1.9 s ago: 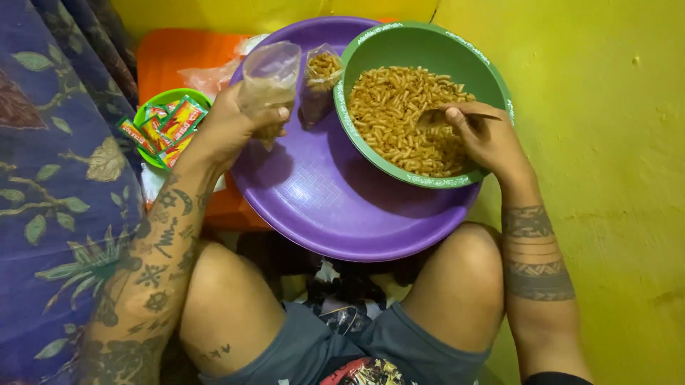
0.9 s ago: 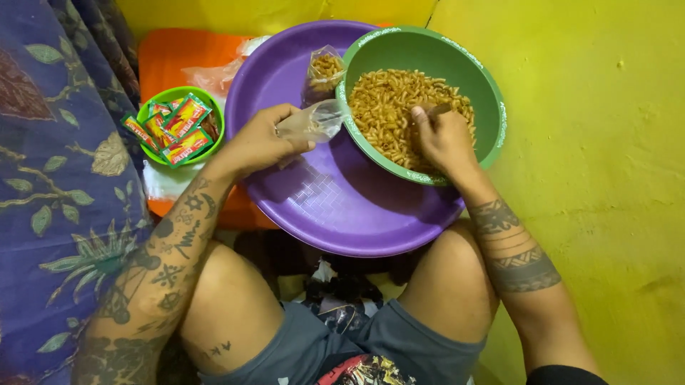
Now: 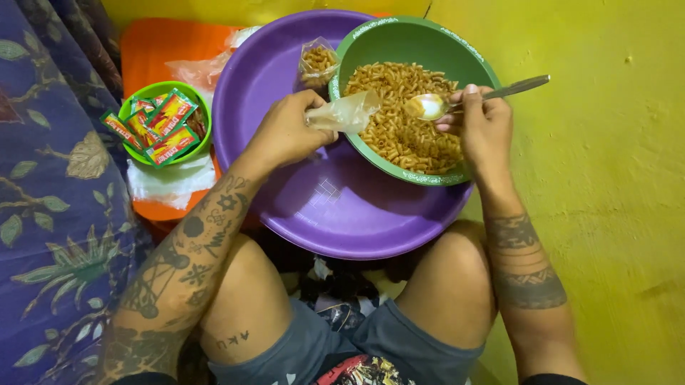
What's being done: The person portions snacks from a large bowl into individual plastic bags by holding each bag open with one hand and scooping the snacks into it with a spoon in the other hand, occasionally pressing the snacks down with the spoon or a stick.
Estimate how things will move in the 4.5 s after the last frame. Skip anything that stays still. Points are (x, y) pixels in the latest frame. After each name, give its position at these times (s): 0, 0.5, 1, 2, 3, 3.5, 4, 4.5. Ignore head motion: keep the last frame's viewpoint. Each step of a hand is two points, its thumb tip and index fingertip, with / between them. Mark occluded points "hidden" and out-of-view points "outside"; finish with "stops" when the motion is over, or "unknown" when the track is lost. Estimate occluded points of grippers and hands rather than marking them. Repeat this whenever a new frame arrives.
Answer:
clear plastic snack bag: (341, 114) (355, 142) (350, 166) (336, 184) (339, 153) (342, 156) (347, 187) (350, 160)
metal spoon: (476, 96) (423, 116) (394, 151) (381, 172) (394, 165) (406, 155) (390, 168) (422, 148)
left hand: (332, 141)/(327, 116) (345, 164)/(340, 143) (350, 187)/(359, 164) (328, 198)/(336, 185) (341, 165)/(347, 154) (336, 203)/(349, 163) (328, 217)/(347, 189) (328, 198)/(346, 173)
right hand: (479, 86)/(457, 97) (410, 105)/(392, 121) (367, 162)/(356, 142) (357, 172)/(343, 167) (366, 158)/(364, 153) (369, 146)/(370, 145) (357, 174)/(355, 162) (379, 150)/(383, 130)

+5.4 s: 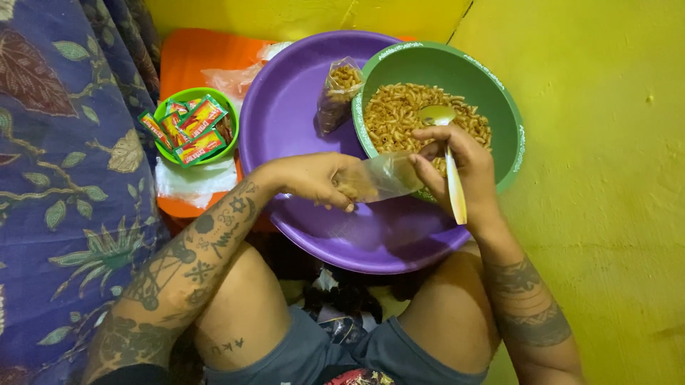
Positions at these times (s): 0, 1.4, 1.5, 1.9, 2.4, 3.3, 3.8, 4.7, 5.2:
clear plastic snack bag: (378, 178) (382, 182) (379, 173) (370, 155) (363, 167) (338, 127) (334, 127) (354, 129) (362, 129)
metal spoon: (448, 163) (443, 171) (452, 167) (441, 167) (424, 190) (482, 88) (479, 95) (461, 110) (464, 110)
left hand: (350, 211)/(362, 191) (351, 212)/(357, 196) (353, 206)/(364, 187) (350, 194)/(362, 172) (352, 196)/(352, 179) (338, 162)/(333, 125) (329, 158)/(326, 131) (346, 157)/(347, 133) (349, 158)/(350, 135)
right hand: (411, 155)/(415, 131) (412, 157)/(415, 147) (421, 150)/(423, 140) (407, 166)/(417, 148) (396, 185)/(394, 187) (474, 84)/(474, 99) (467, 99)/(467, 116) (447, 112)/(448, 133) (451, 114)/(449, 131)

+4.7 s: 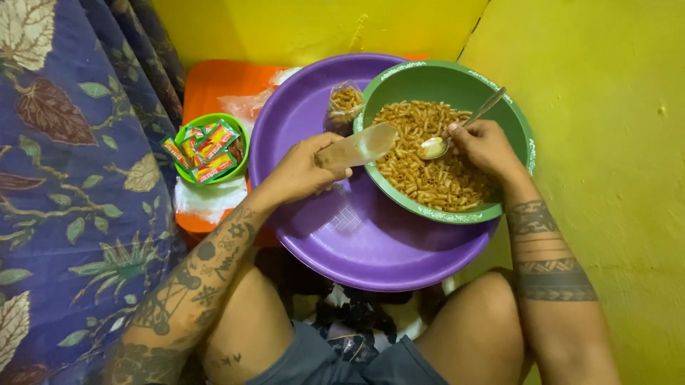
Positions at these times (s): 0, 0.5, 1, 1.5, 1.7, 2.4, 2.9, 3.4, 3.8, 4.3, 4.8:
clear plastic snack bag: (355, 149) (364, 148) (370, 151) (352, 151) (355, 156) (368, 174) (378, 181) (368, 174) (367, 173) (360, 170) (361, 172)
metal spoon: (462, 125) (464, 125) (461, 130) (475, 110) (460, 107) (393, 152) (407, 166) (400, 156) (391, 163) (389, 171) (392, 175)
left hand: (348, 175)/(349, 153) (351, 177)/(352, 154) (358, 184)/(357, 160) (344, 186)/(341, 165) (342, 191)/(341, 169) (366, 202)/(364, 184) (370, 208)/(372, 189) (370, 209)/(368, 186) (367, 205)/(365, 186) (364, 199)/(359, 182) (357, 199)/(359, 183)
right hand: (449, 128)/(451, 148) (452, 130)/(451, 146) (449, 136)/(451, 152) (458, 113)/(452, 118) (444, 109)/(438, 111) (383, 165)/(380, 160) (395, 177)/(397, 171) (386, 169)/(380, 161) (384, 177)/(374, 170) (377, 176)/(367, 176) (379, 178)/(368, 178)

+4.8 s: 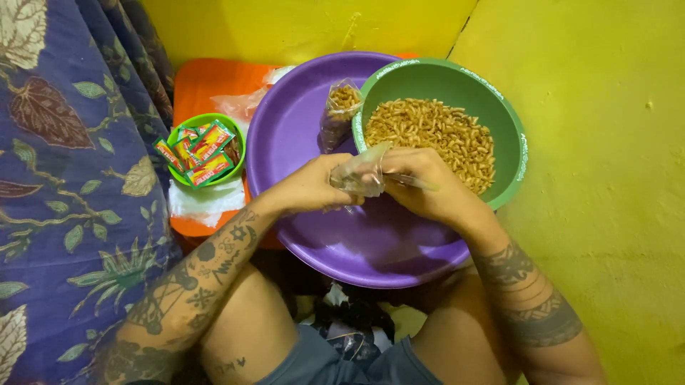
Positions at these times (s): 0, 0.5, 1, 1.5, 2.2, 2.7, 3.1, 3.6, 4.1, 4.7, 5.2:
metal spoon: (392, 176) (393, 173) (396, 170) (398, 170) (394, 172) (390, 170) (397, 162) (398, 164) (390, 169) (388, 173) (394, 166)
right hand: (379, 180)/(368, 180) (374, 174)/(369, 181) (381, 174)/(370, 176) (382, 171)/(377, 177) (379, 176)/(370, 178) (372, 174)/(362, 172) (372, 164)/(356, 159) (373, 166)/(358, 162) (376, 175)/(363, 172) (373, 176)/(370, 184) (378, 171)/(364, 165)

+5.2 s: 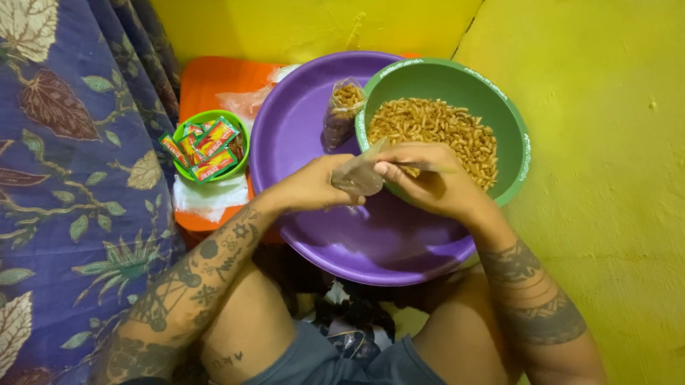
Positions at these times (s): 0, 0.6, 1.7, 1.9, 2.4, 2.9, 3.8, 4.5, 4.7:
clear plastic snack bag: (359, 172) (358, 171) (361, 177) (357, 171) (356, 171) (356, 168) (352, 162) (319, 127) (327, 129)
metal spoon: (398, 164) (398, 167) (395, 171) (402, 164) (400, 165) (400, 163) (434, 136) (468, 125) (462, 129)
left hand: (360, 201)/(358, 185) (360, 200)/(355, 185) (364, 200)/(362, 183) (358, 196)/(357, 182) (356, 197)/(356, 183) (358, 197)/(361, 182) (359, 189)/(362, 169) (349, 141)/(343, 135) (353, 156)/(345, 138)
right hand: (382, 168)/(368, 163) (381, 171)/(367, 167) (377, 175)/(365, 174) (380, 167)/(367, 162) (381, 170)/(369, 167) (382, 165)/(369, 166) (419, 129)/(398, 123) (464, 114)/(454, 120) (454, 125)/(445, 135)

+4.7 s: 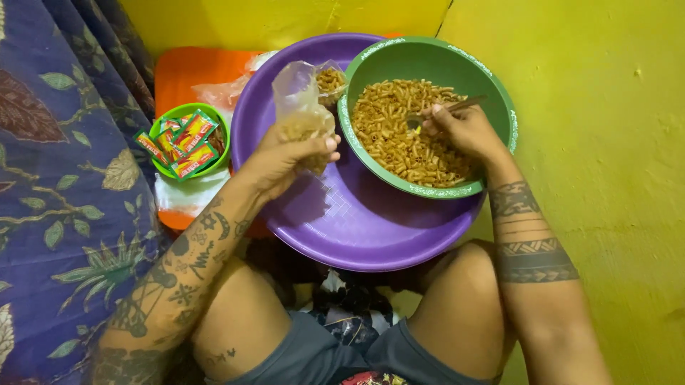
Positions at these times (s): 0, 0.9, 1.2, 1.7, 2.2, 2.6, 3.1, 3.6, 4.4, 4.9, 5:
clear plastic snack bag: (303, 118) (346, 160) (343, 158) (338, 158) (339, 158) (338, 160) (333, 157) (332, 160) (335, 161) stops
metal spoon: (444, 110) (435, 95) (377, 133) (382, 148) (387, 144) (378, 153) (376, 149) (365, 157) (373, 151) (386, 146) (385, 146)
left hand: (332, 145)/(322, 126) (343, 194)/(343, 175) (350, 194)/(352, 168) (348, 185)/(347, 164) (344, 188)/(346, 166) (343, 193)/(346, 169) (344, 188)/(345, 166) (337, 191)/(337, 164) (348, 196)/(347, 164) (347, 190)/(346, 167) (355, 184)/(349, 162)
right hand: (436, 107)/(428, 117) (425, 83)/(408, 104) (358, 132)/(354, 151) (355, 155)/(345, 155) (354, 148)/(339, 146) (352, 161)/(339, 157) (349, 153)/(332, 145) (344, 167)/(335, 167) (350, 159)/(339, 159) (355, 146)/(341, 149) (358, 148)/(345, 148)

